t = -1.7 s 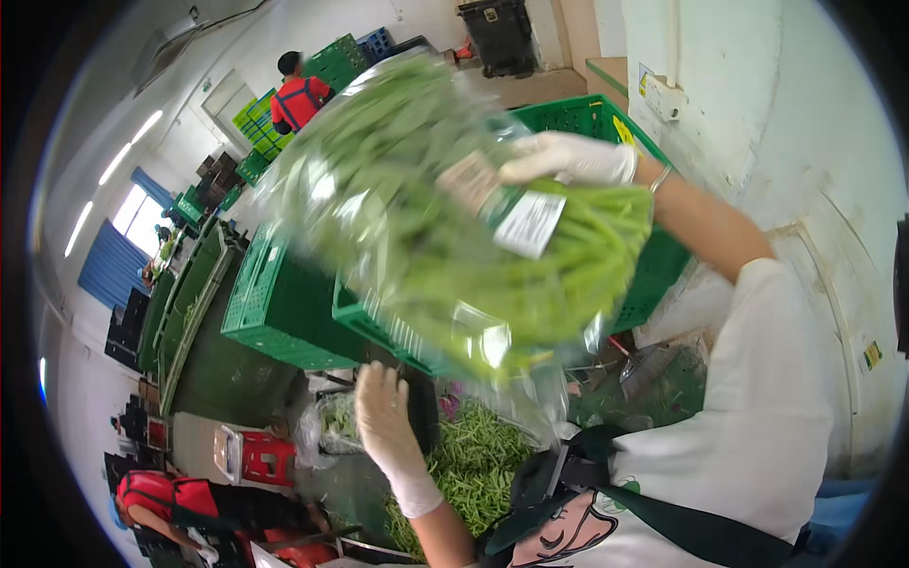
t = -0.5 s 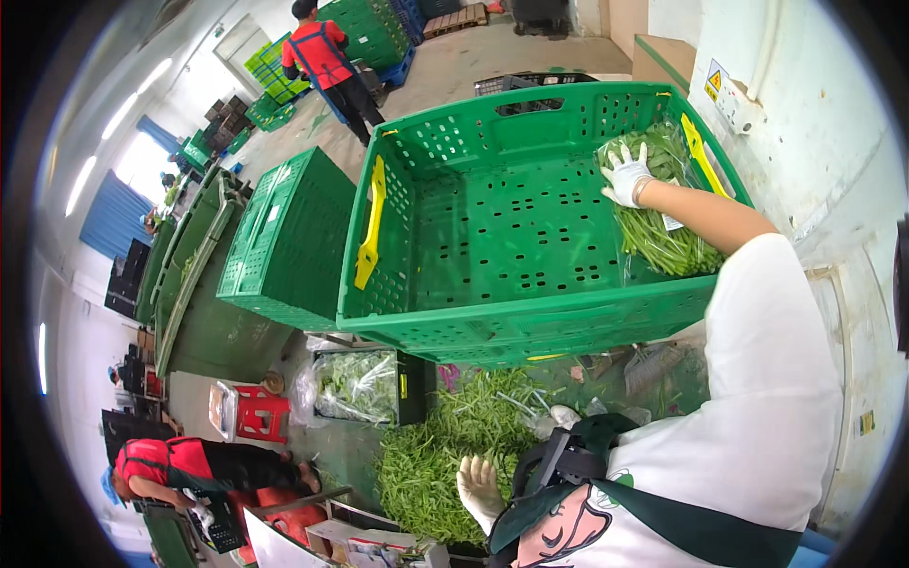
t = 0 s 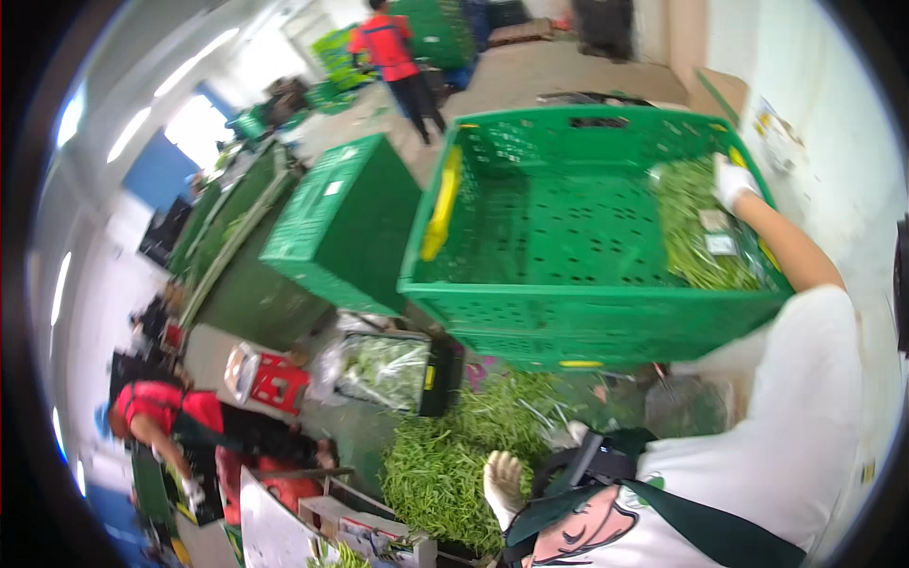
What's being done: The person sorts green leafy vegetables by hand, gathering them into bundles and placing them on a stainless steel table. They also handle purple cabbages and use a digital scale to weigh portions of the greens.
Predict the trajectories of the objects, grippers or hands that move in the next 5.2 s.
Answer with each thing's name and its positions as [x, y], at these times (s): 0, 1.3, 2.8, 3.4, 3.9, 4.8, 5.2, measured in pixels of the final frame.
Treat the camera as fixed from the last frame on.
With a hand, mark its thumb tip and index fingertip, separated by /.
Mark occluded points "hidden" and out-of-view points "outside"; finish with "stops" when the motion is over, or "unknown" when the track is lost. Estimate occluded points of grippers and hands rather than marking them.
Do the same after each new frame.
labelled clear bag of leafy greens: [702, 224] hidden [755, 248] stops
labelled clear bag of leafy greens: hidden outside [426, 564] [592, 171] [673, 212] [688, 232] [681, 224]
left hand: [484, 465]/[494, 452] [492, 551]/[494, 540] outside [293, 464]/[307, 430] [398, 455]/[413, 438] [608, 291]/[569, 256] [603, 285]/[567, 248]

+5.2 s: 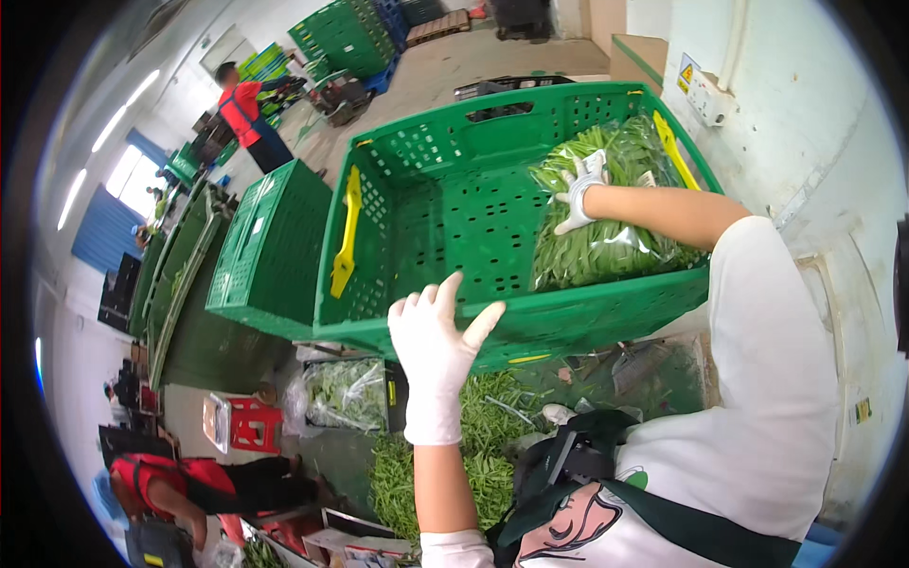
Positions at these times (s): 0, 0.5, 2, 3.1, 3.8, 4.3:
left hand: [501, 307]/[458, 275] [430, 503]/[405, 494] outside outside outside outside
right hand: [557, 236]/[559, 196] [415, 255]/[381, 247] outside outside unknown

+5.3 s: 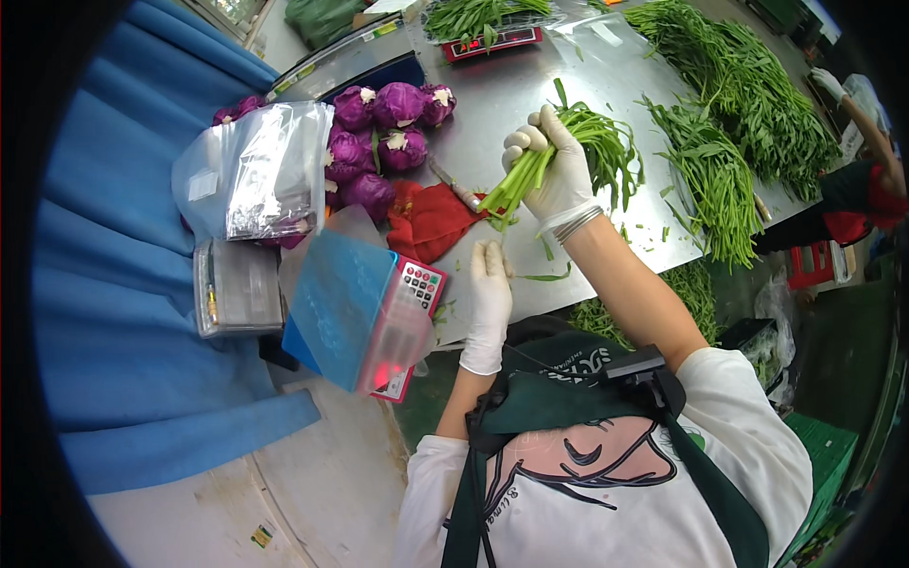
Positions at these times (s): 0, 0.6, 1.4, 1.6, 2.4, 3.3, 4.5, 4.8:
small bunch of water spinach: [561, 156] [465, 153] [221, 284] [234, 288] [299, 335] [325, 307] stops
stack of clear plastic bags: [256, 170] [256, 170] [256, 170] [256, 170] [256, 170] [264, 156] [238, 46] outside
translucent plastic sheet: [355, 295] [355, 295] [351, 328] [325, 334] [304, 275] hidden hidden hidden
left hand: [498, 244]/[503, 248] [503, 248]/[499, 245] [373, 355]/[358, 339] [342, 355]/[336, 339] [376, 343]/[364, 328] [251, 185]/[267, 184] [180, 29]/[192, 29] outside
right hand: [549, 106]/[538, 122] [441, 217]/[444, 216] [293, 278]/[276, 246] [296, 288]/[281, 264] [364, 301]/[330, 289] [563, 310]/[558, 305] [588, 330]/[582, 325] [600, 316]/[594, 310]

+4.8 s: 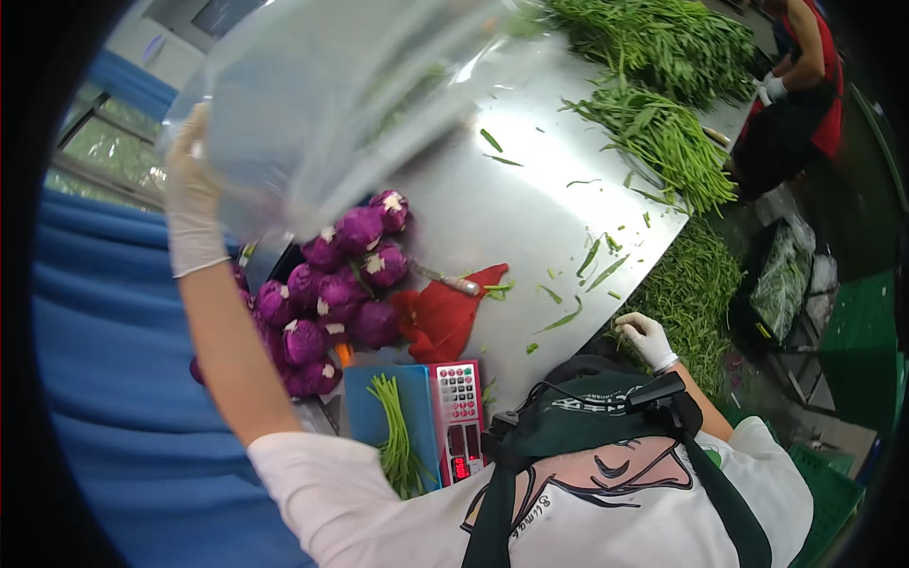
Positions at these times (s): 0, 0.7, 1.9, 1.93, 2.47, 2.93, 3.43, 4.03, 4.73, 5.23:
large bunch of water spinach: [660, 142] [660, 142] [660, 142] [660, 142] [660, 142] [685, 116] [693, 101] [692, 116] [683, 117] [690, 115]
stack of clear plastic bags: [348, 106] [502, 151] [519, 258] [521, 258] [523, 253] [522, 242] stops
left hand: [203, 119]/[212, 112] [420, 135]/[426, 131] [501, 309]/[479, 316] [501, 308]/[474, 311] [549, 291]/[525, 262] [649, 162]/[634, 171] [661, 162]/[631, 154] [645, 164]/[640, 167] [622, 173]/[624, 176] [628, 178]/[635, 178]
right hand: [626, 328]/[618, 325] [662, 334]/[656, 329] [687, 258]/[681, 255] [694, 249]/[688, 245] [714, 187]/[713, 179] [685, 153]/[698, 151] [677, 175]/[675, 163] [676, 177]/[672, 169] [682, 168]/[676, 170] [684, 168]/[666, 176]

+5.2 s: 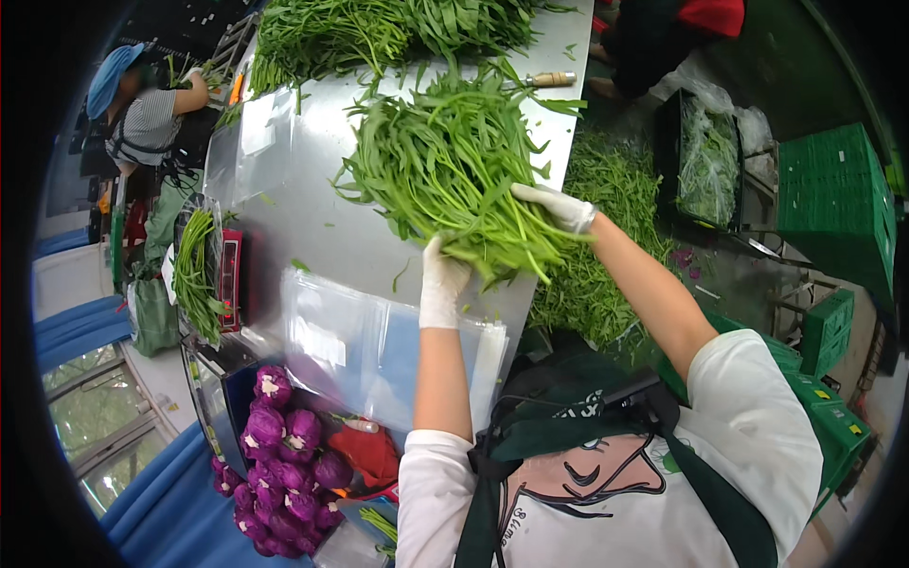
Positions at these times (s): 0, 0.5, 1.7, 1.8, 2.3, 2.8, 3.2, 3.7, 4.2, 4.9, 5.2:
large bunch of water spinach: [457, 173] [460, 169] [664, 397] [675, 408] [686, 482] [640, 508] [572, 501] [542, 494] [504, 486] [553, 425] [591, 425]
curved knife with wooden handle: [352, 420] [352, 420] [352, 420] [352, 420] [352, 420] [352, 420] [352, 420] [352, 420] [344, 417] [629, 418] [637, 390]
left hand: [445, 234]/[457, 217] [453, 213]/[473, 206] [614, 444]/[616, 389] [612, 475]/[641, 427] [664, 504]/[676, 411] [617, 466]/[624, 426] [556, 443]/[585, 423] [553, 492]/[553, 455] [499, 486]/[512, 464] [532, 410]/[556, 392] [569, 410]/[594, 403]
right hand: [508, 191]/[494, 196] [489, 233]/[490, 210] [694, 392]/[655, 383] [692, 400]/[658, 397] [655, 444]/[636, 458] [664, 489]/[649, 483] [603, 476]/[576, 468] [427, 444]/[416, 432] [362, 412]/[380, 410] [636, 425]/[639, 411] [642, 397]/[649, 388]

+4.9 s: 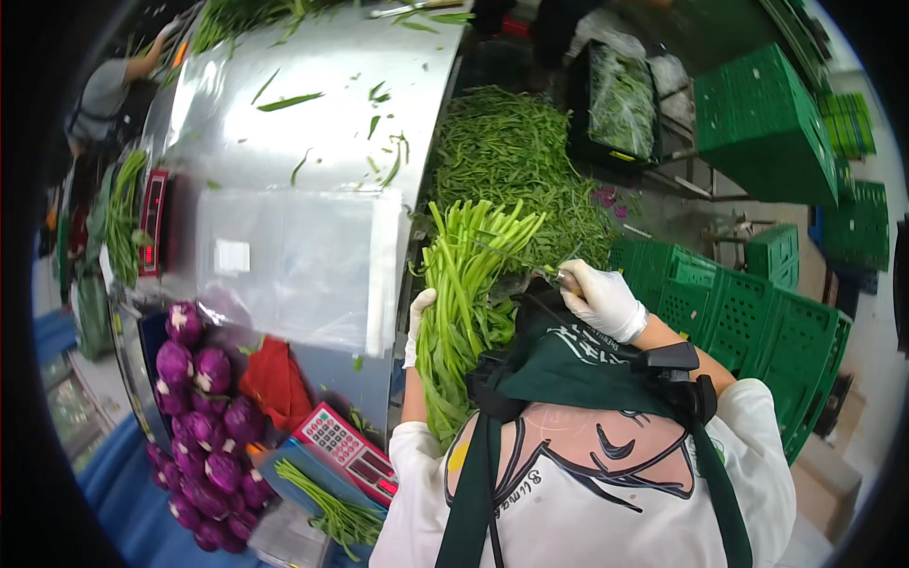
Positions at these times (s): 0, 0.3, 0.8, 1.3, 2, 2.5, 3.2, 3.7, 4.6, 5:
large bunch of water spinach: [462, 298] [500, 292] [526, 290] [524, 285] [537, 292] [546, 292] [530, 287] [480, 295] [524, 296] [515, 292]
curved knife with wooden handle: [551, 273] [554, 244] [583, 245] [618, 248] [593, 231] [615, 222] [594, 223] [528, 172] [591, 208] [616, 224]
left hand: [438, 292]/[466, 275] [481, 286]/[511, 280] [506, 291]/[521, 285] [516, 275]/[521, 265] [547, 287]/[547, 277] [552, 289]/[554, 275] [527, 263]/[530, 258] [469, 256]/[492, 242] [508, 260]/[536, 244] [513, 277]/[531, 246]
right hand: [565, 291]/[563, 271] [565, 262]/[572, 252] [571, 260]/[568, 247] [630, 266]/[635, 256] [605, 247]/[612, 238] [626, 235]/[635, 229] [578, 283]/[586, 260] [532, 222]/[538, 213] [551, 258]/[553, 249] [610, 243]/[611, 227]

